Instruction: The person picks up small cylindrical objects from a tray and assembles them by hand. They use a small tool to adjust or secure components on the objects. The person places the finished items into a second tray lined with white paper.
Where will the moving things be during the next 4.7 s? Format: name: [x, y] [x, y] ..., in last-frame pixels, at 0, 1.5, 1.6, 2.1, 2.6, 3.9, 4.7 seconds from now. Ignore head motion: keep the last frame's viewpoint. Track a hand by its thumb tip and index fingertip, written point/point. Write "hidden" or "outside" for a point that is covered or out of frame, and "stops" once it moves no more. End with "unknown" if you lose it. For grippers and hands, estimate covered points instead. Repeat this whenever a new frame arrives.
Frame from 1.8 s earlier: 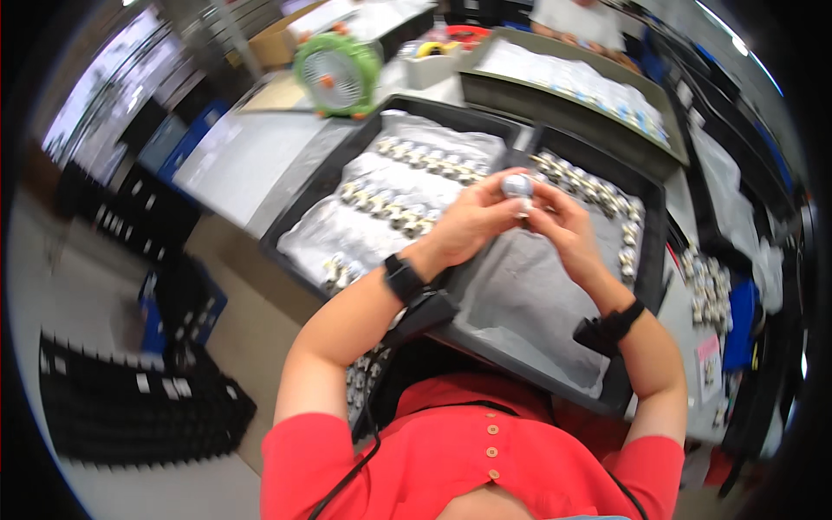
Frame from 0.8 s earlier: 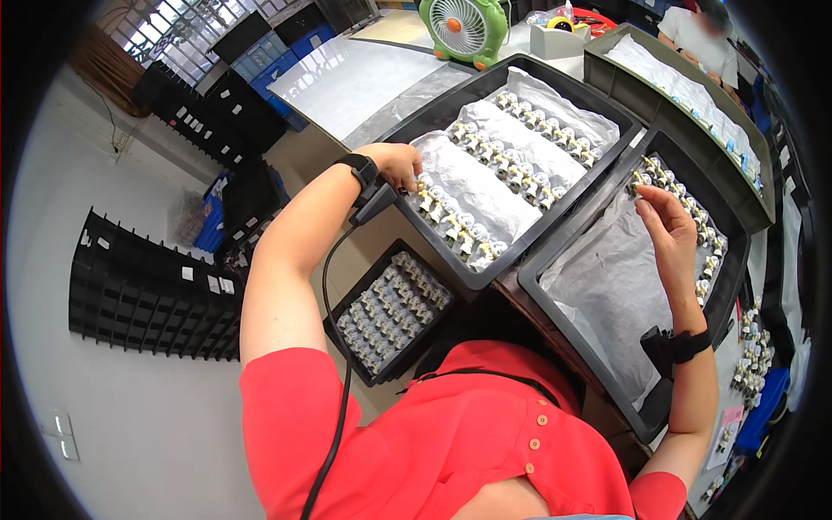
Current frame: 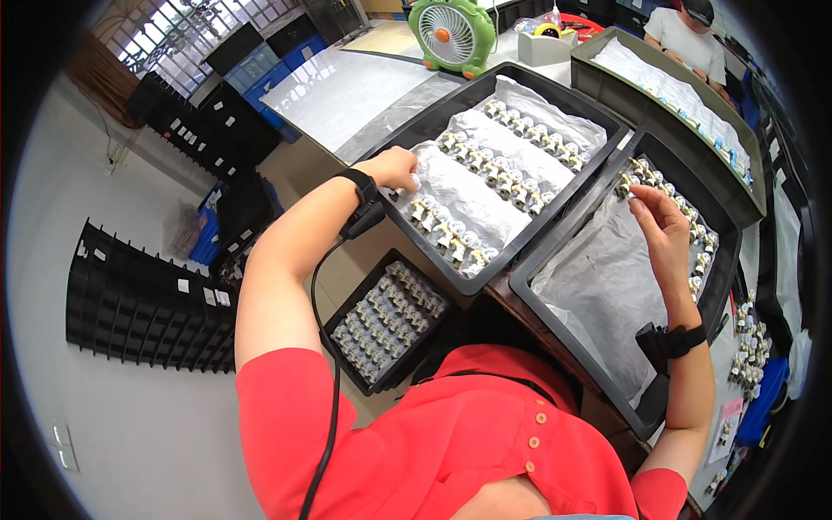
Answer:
small white figurine with pale blue hair: [695, 285] [624, 168] [622, 168] [621, 189] [619, 193] [626, 183] [621, 202]
left hand: [410, 192]/[408, 177] [614, 186]/[621, 156] [616, 182]/[625, 152] [607, 192]/[615, 169] [609, 200]/[622, 180] [613, 182]/[626, 170] [613, 193]/[624, 202]
right hand: [636, 204]/[633, 190] [623, 197]/[627, 161] [617, 194]/[622, 155] [601, 227]/[619, 163] [599, 231]/[618, 169] [599, 219]/[630, 164] [588, 231]/[617, 178]

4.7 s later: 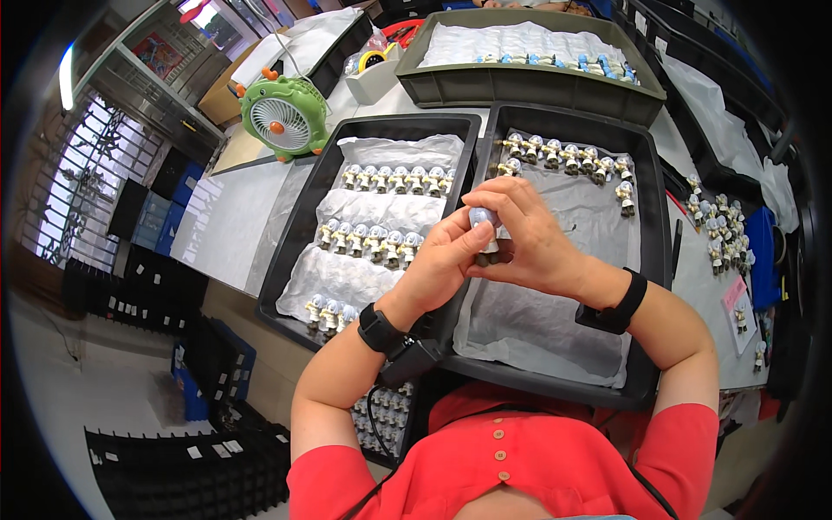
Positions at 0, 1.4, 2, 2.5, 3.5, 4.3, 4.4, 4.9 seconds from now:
small white figurine with pale blue hair: [484, 231] [473, 220] [446, 217] [306, 274] [301, 303] [298, 308] stops
left hand: [478, 217]/[500, 209] [459, 198]/[497, 190] [468, 191]/[484, 165] [316, 275]/[313, 253] [310, 304]/[312, 276] [367, 304]/[370, 270] [378, 299]/[384, 268] [441, 310]/[448, 267]
right hand: [478, 264]/[473, 200] [476, 262]/[475, 189] [497, 232]/[493, 196] [497, 213]/[492, 194] [499, 217]/[497, 209] [505, 233]/[503, 225] [506, 237]/[505, 227] [540, 171]/[536, 157]

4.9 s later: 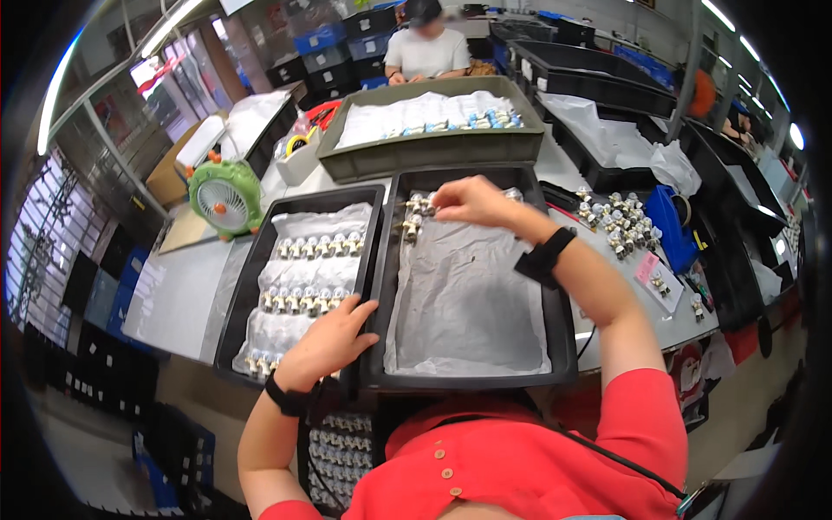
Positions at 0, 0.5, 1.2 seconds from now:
left hand: [373, 340]/[374, 303] [466, 320]/[473, 289] [464, 288]/[470, 273]
right hand: [440, 217]/[437, 206] [465, 195]/[464, 182] [437, 236]/[433, 215]

